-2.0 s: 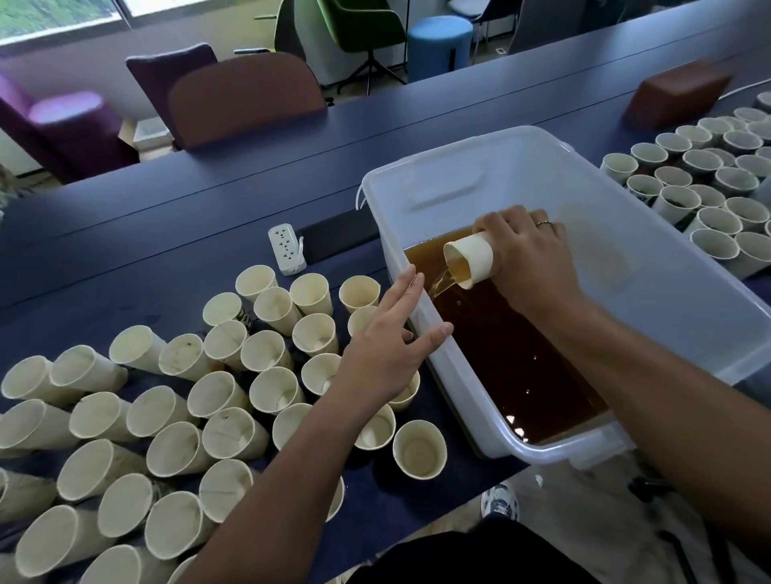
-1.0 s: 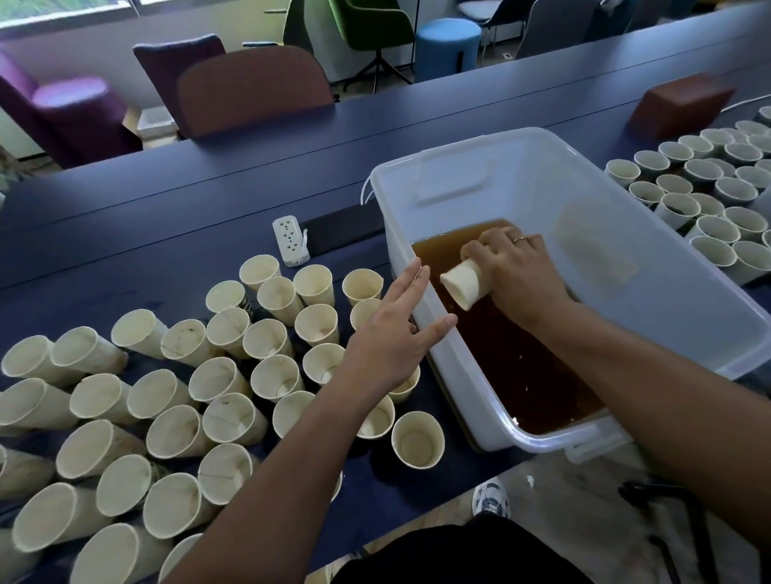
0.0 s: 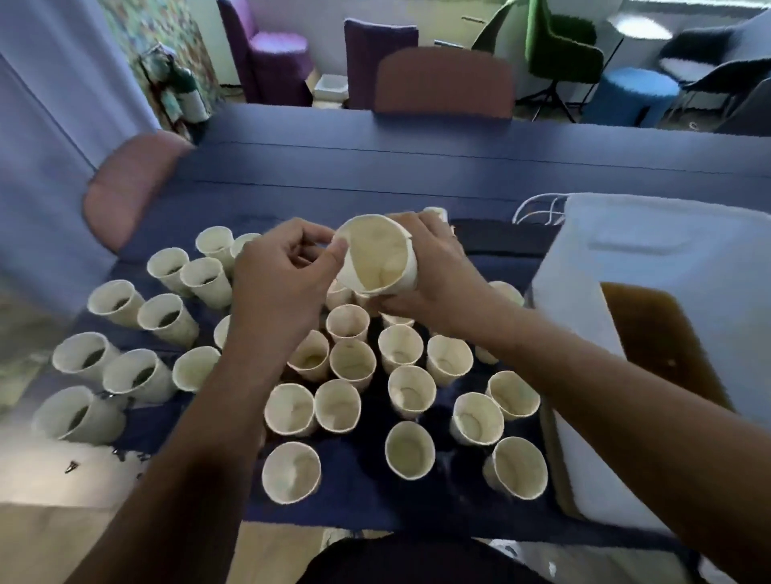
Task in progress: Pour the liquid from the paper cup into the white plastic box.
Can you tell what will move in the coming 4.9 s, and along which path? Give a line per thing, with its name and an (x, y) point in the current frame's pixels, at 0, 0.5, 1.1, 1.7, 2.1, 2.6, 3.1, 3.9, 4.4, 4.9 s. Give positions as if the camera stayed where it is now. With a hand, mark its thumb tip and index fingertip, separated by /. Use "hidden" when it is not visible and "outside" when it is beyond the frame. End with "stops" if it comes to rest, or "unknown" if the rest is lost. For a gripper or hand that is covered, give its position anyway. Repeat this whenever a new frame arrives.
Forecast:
white paper cup: (376, 255) (109, 371) (148, 439) stops
white paper cup: (78, 415) (78, 415) (78, 415) (74, 423) (69, 419) (202, 334) (452, 250) (680, 299) (653, 312) (654, 314)
left hand: (342, 235)/(343, 241) (59, 361)/(58, 374) (22, 429)/(32, 442) (31, 445)/(48, 460) (17, 434)/(30, 452) (149, 344)/(154, 370) (414, 229)/(418, 253) (630, 380)/(617, 306) (626, 380)/(611, 310) (626, 380)/(611, 308)
right hand: (360, 310)/(374, 223) (113, 338)/(119, 343) (155, 412)/(176, 417) (153, 390)/(156, 384) (139, 404)/(125, 381) (157, 403)/(191, 323) (419, 291)/(459, 237) (665, 331)/(707, 299) (661, 349)/(677, 303) (674, 343)/(691, 303)

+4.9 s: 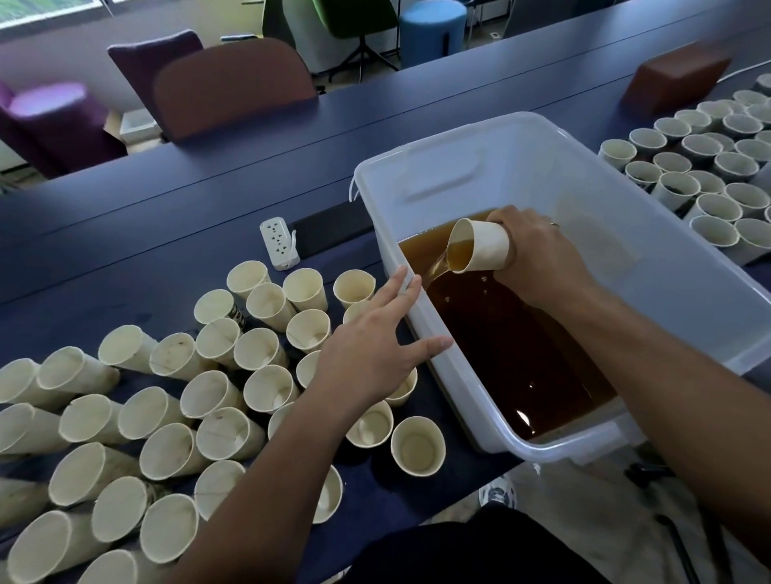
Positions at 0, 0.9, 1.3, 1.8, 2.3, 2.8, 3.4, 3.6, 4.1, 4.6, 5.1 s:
white paper cup: (478, 246) (471, 263) (472, 268) (451, 219) (163, 375) outside outside outside stops
left hand: (451, 335)/(421, 269) (452, 337)/(422, 269) (452, 337)/(421, 268) (408, 300)/(397, 263) (91, 385)/(88, 387) outside outside outside outside outside (11, 527)/outside
right hand: (497, 268)/(493, 226) (503, 277)/(479, 238) (504, 273)/(480, 240) (461, 254)/(462, 199) (171, 418)/(148, 346) (17, 549)/outside outside outside outside outside outside

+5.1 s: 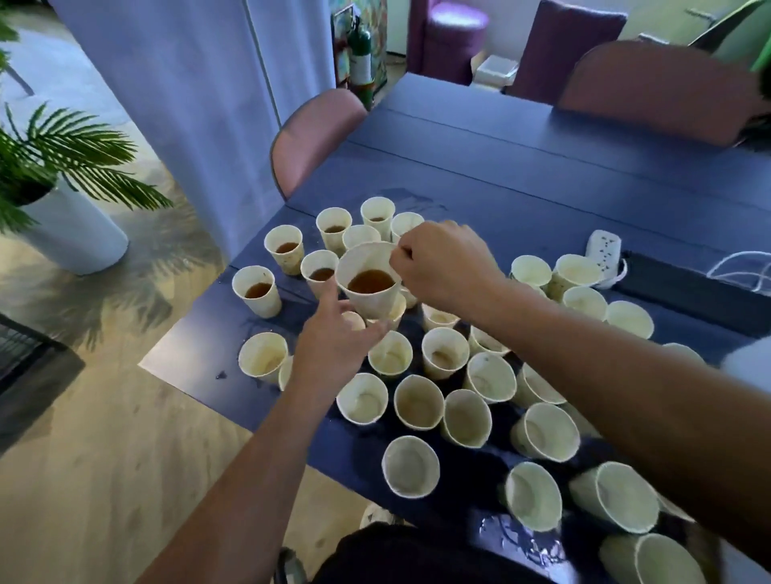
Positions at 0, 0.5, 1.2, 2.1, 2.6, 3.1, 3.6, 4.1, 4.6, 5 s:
white paper cup: (370, 279) (612, 288) outside outside outside outside outside outside (681, 312) (427, 286)
left hand: (396, 320)/(353, 286) (624, 348)/(589, 307) outside outside outside outside outside outside (675, 360)/(624, 298) (433, 321)/(400, 272)
right hand: (403, 245)/(419, 274) (747, 248)/(693, 309) outside outside outside outside outside outside (700, 305)/(697, 273) (460, 250)/(469, 291)

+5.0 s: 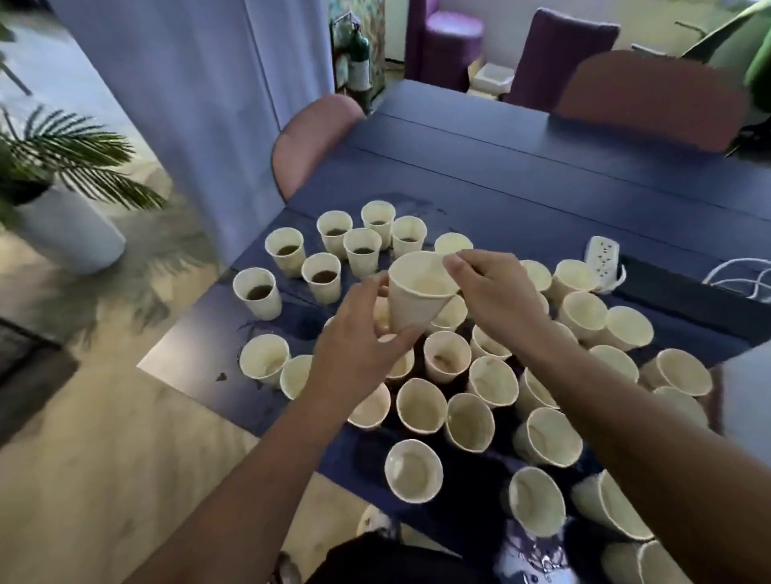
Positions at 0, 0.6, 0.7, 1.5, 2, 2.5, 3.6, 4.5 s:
white paper cup: (420, 290) (297, 301) (296, 304) (306, 317) stops
white paper cup: (258, 293) (258, 293) (258, 293) (256, 302) (273, 254) (476, 254) outside outside
left hand: (426, 324)/(394, 276) (223, 290)/(216, 300) (227, 287)/(230, 300) (232, 307)/(241, 318) (233, 258)/(247, 265) (438, 253)/(446, 274) outside outside
right hand: (452, 254)/(462, 294) (312, 272)/(316, 298) (311, 277)/(313, 302) (335, 272)/(343, 254) (289, 309)/(307, 245) (417, 286)/(450, 255) outside outside

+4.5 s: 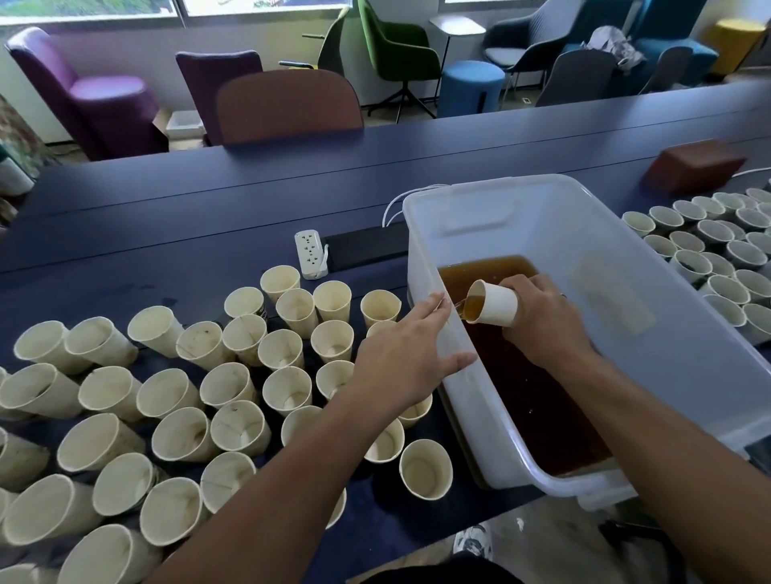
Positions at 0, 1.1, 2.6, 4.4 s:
white paper cup: (490, 303) (485, 316) (163, 346) outside
dotted paper cup: (18, 464) (18, 464) (18, 464) (17, 447)
left hand: (472, 349)/(447, 290) (472, 348)/(448, 292) (97, 343)/(100, 362) outside
right hand: (505, 330)/(502, 291) (519, 323)/(497, 290) (162, 392)/(158, 321) (13, 438)/(28, 437)

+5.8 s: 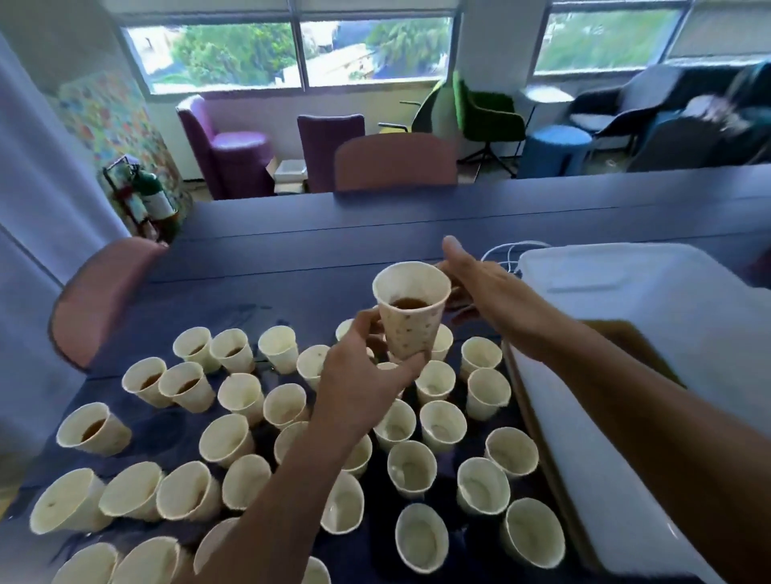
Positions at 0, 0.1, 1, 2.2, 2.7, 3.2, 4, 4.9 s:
dotted paper cup: (411, 308) (459, 301) (678, 355) (664, 371) (665, 371) (656, 381) (610, 314) outside
left hand: (427, 358)/(392, 322) (469, 355)/(433, 320) (632, 405)/(597, 338) (625, 410)/(590, 344) (626, 411)/(591, 343) (626, 409)/(590, 344) (540, 299)/(538, 305) outside
right hand: (442, 240)/(408, 286) (499, 240)/(445, 270) (639, 391)/(651, 344) (649, 392)/(648, 345) (666, 394)/(648, 345) (658, 398)/(636, 352) (560, 341)/(587, 288) (155, 441)/(138, 400)

